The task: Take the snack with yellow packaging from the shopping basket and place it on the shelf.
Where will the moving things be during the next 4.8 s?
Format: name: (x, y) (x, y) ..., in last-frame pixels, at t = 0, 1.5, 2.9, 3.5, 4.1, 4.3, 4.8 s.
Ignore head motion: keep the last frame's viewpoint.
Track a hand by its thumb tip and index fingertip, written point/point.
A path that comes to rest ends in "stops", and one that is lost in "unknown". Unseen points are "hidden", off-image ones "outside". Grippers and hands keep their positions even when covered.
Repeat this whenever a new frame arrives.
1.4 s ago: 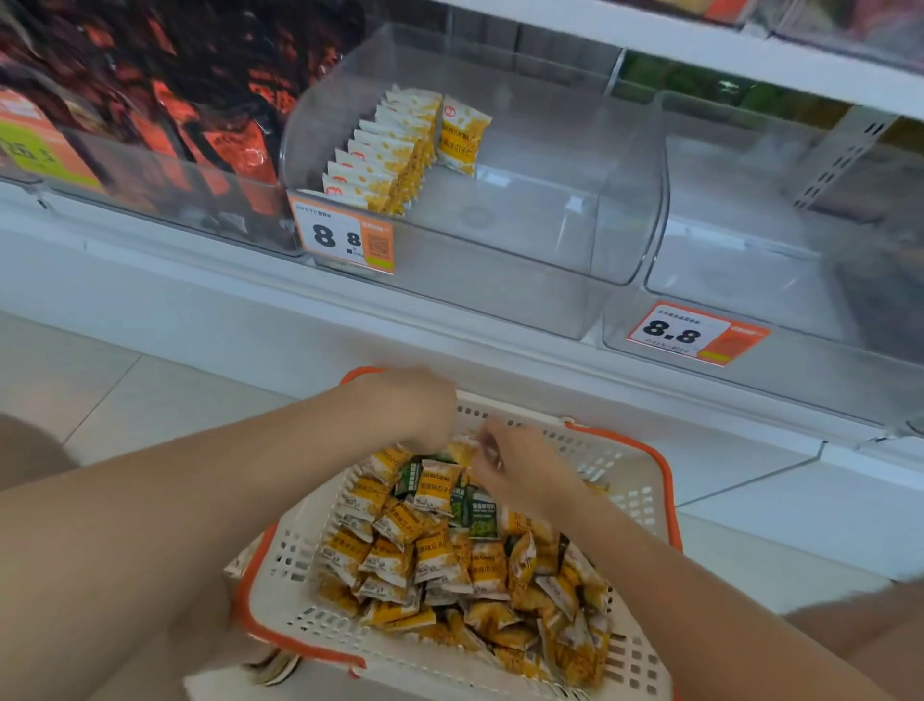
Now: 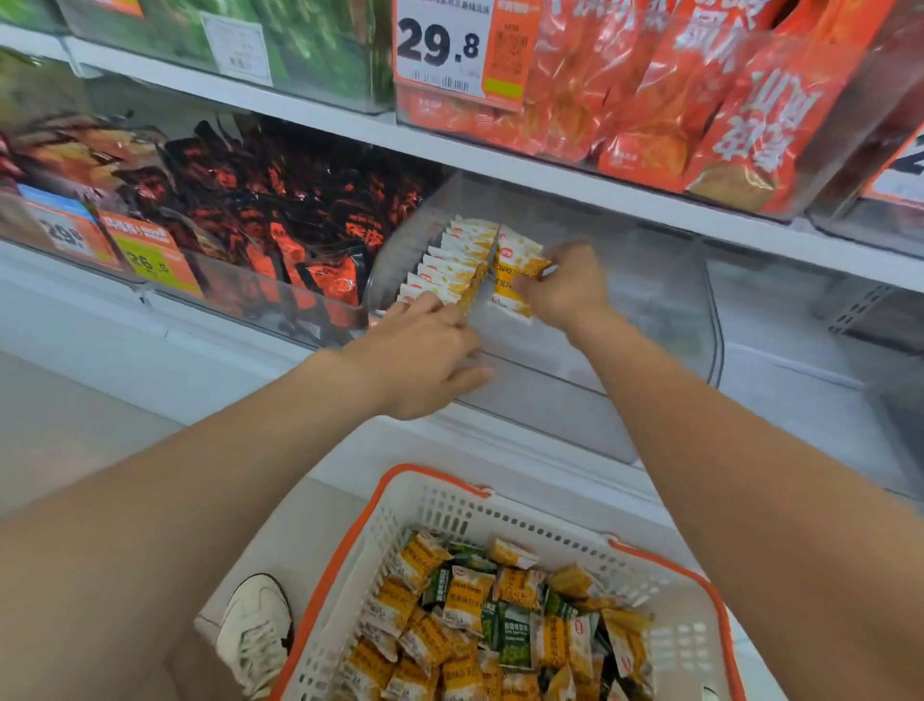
yellow snack packet: (513, 554) (513, 554) (539, 485) (548, 400) (519, 289) (510, 288) (502, 278)
left hand: (487, 374)/(466, 363) (504, 519)/(476, 514) (527, 490)/(539, 451) (528, 387)/(530, 379) (461, 381)/(487, 357) (466, 382)/(493, 363) (471, 369)/(494, 355)
right hand: (514, 279)/(534, 280) (552, 479)/(534, 470) (545, 489)/(512, 509) (561, 406)/(547, 395) (529, 297)/(539, 287) (513, 290)/(535, 277) (505, 278)/(529, 267)

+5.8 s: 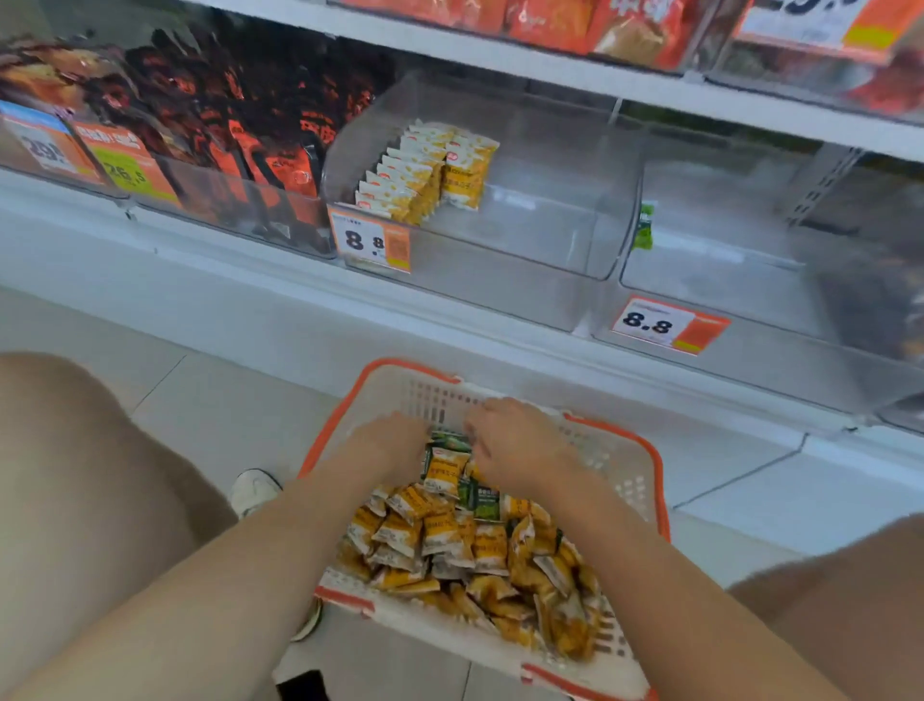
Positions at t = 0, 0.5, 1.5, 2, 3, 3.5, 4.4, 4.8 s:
yellow snack packet: hidden hidden (485, 379) (510, 319) (466, 191) (460, 188) stops
left hand: (412, 460)/(414, 461) (408, 549)/(419, 514) (474, 360)/(492, 368) (499, 325)/(501, 307) (444, 252)/(461, 256) (461, 249)/(462, 244) (385, 446)/(387, 450) (399, 458)/(405, 439)
right hand: (479, 433)/(470, 432) (477, 496)/(474, 503) (468, 380)/(477, 380) (519, 316)/(508, 320) (468, 179)/(483, 173) (454, 181)/(470, 187) (482, 441)/(469, 445) (476, 458)/(466, 459)

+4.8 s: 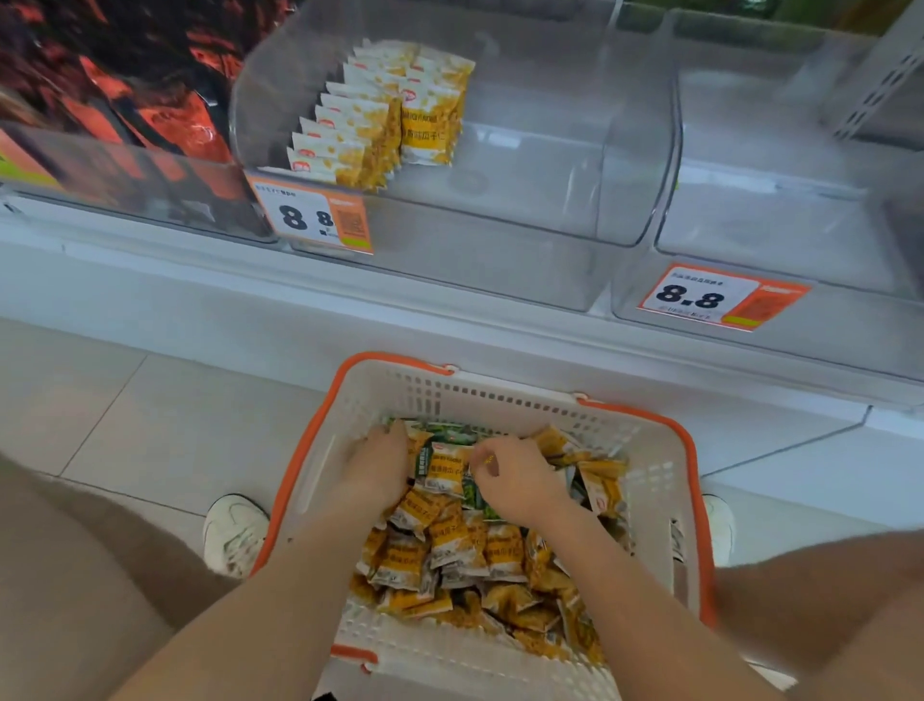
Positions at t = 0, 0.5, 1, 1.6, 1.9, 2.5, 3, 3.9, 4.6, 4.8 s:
yellow snack packet: (411, 441) (416, 446) (464, 372) (457, 125) (431, 141) (417, 138) stops
yellow snack packet: hidden hidden (370, 471) (370, 471) (370, 471) (370, 471) (370, 471) hidden (449, 387) (452, 357)
left hand: (394, 462)/(398, 439) (426, 477)/(420, 450) (447, 388)/(455, 359) (401, 244)/(401, 198) (384, 243)/(405, 204) (393, 244)/(409, 201) (369, 282)/(375, 262) (358, 475)/(366, 467) (420, 336)/(432, 360) (406, 324)/(426, 339)
right hand: (480, 461)/(469, 462) (482, 437)/(472, 431) (478, 364)/(468, 358) (459, 127)/(478, 134) (427, 132)/(451, 110) (438, 153)/(447, 130) (479, 231)/(445, 224) (476, 479)/(465, 476) (447, 393)/(457, 363) (456, 374)/(473, 349)

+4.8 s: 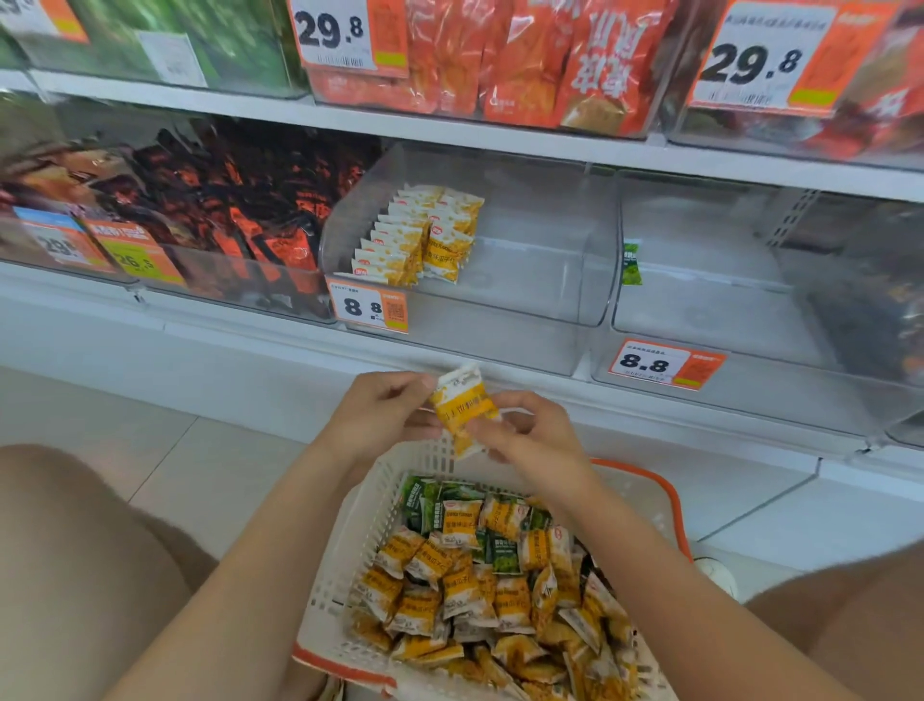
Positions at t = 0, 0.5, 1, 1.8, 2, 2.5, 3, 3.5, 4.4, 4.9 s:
yellow snack packet: (466, 409) (474, 388) (489, 271) (440, 257) stops
yellow snack packet: (459, 523) (459, 523) (459, 523) (459, 523) (459, 523) (459, 523) (459, 523) (465, 515) (485, 419) (483, 358)
left hand: (434, 382)/(447, 394) (460, 400)/(450, 391) (409, 319)/(426, 293) (417, 324)/(426, 303) (419, 329)/(428, 299) (409, 370)/(417, 345) (441, 536)/(461, 502) (468, 528)/(465, 505) (477, 421)/(483, 412) (466, 359)/(470, 352)
right hand: (470, 418)/(482, 401) (476, 379)/(499, 347) (479, 285)/(503, 259) (430, 253)/(461, 227) (425, 262)/(479, 233) (465, 272)/(466, 273) (531, 548)/(544, 542) (528, 505)/(507, 496) (492, 405)/(489, 412) (482, 364)/(480, 350)

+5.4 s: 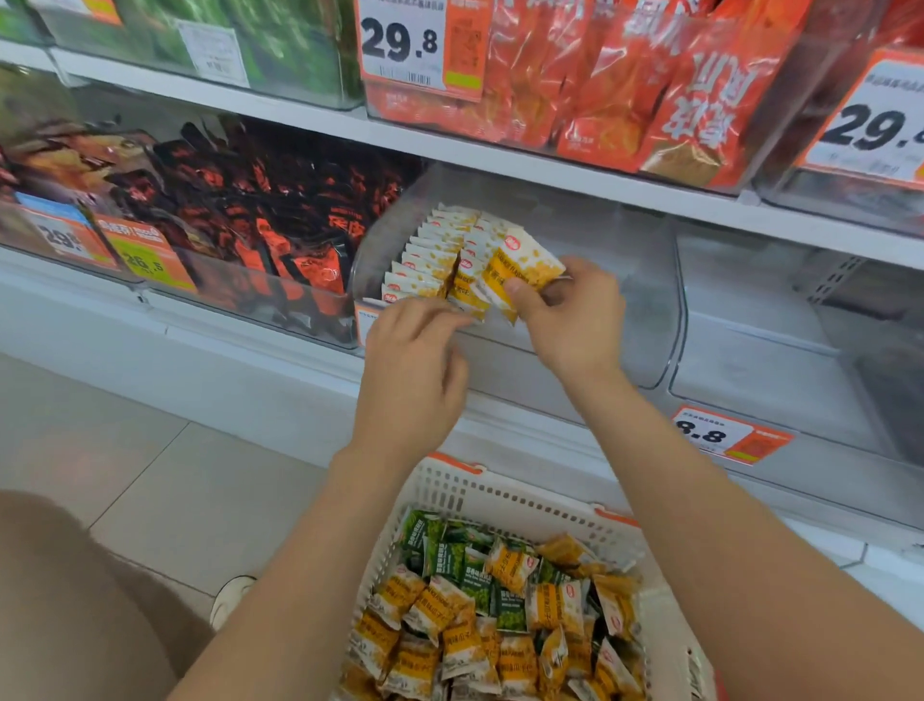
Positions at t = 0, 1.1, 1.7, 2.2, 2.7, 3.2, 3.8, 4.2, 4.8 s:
yellow snack packet: (517, 273) (466, 292) (466, 292) (466, 292) (466, 292) (466, 292) (466, 292) hidden hidden
yellow snack packet: (433, 608) (433, 608) (433, 608) (439, 607) (521, 526) (523, 481) (496, 284) (458, 300) (465, 303)
left hand: (449, 349)/(465, 318) (443, 377)/(458, 319) (434, 634)/(431, 594) (434, 632)/(426, 623) (526, 568)/(516, 545) (507, 478)/(511, 465) (444, 393)/(457, 322) (429, 406)/(453, 330) (441, 407)/(454, 322)
right hand: (511, 286)/(529, 294) (513, 295)/(507, 290) (517, 597)/(515, 604) (532, 605)/(526, 607) (522, 536)/(537, 538) (519, 474)/(531, 489) (498, 291)/(504, 289) (451, 298)/(480, 284) (519, 303)/(506, 292)

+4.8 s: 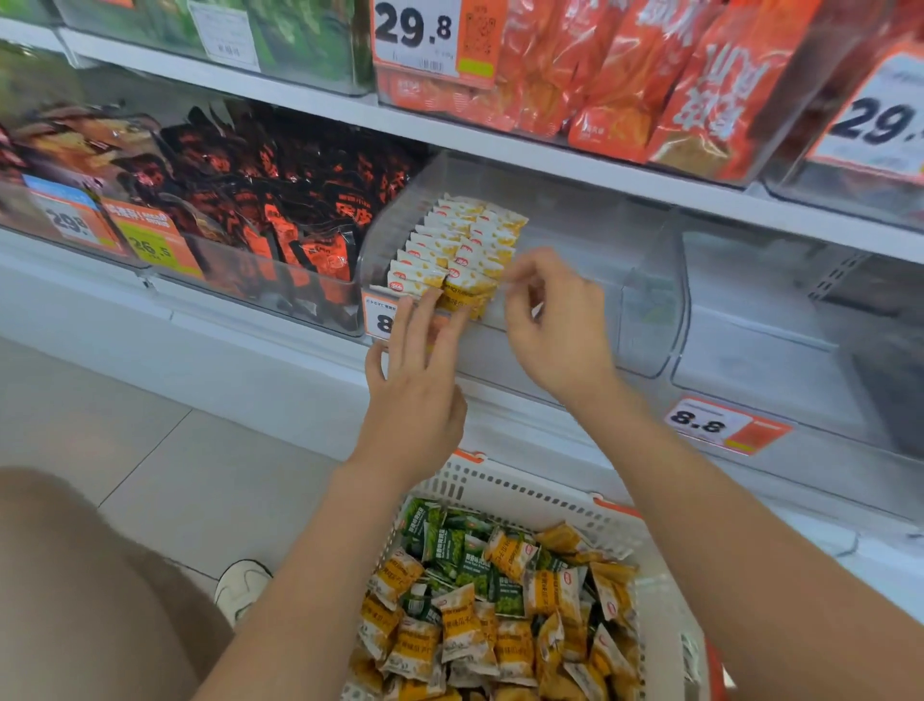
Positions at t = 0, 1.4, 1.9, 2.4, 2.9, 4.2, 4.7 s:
yellow snack packet: (396, 575) (460, 538) (515, 500) (543, 436) (538, 396) (466, 299) (471, 312)
left hand: (445, 394)/(460, 311) (446, 514)/(448, 542) (508, 439)/(526, 468) (541, 460)/(538, 428) (526, 416)/(524, 390) (431, 386)/(444, 310) (406, 586)/(405, 595)
right hand: (524, 293)/(512, 281) (530, 547)/(510, 486) (535, 462)/(518, 462) (564, 439)/(554, 433) (537, 409)/(543, 388) (501, 290)/(506, 271) (482, 550)/(484, 563)

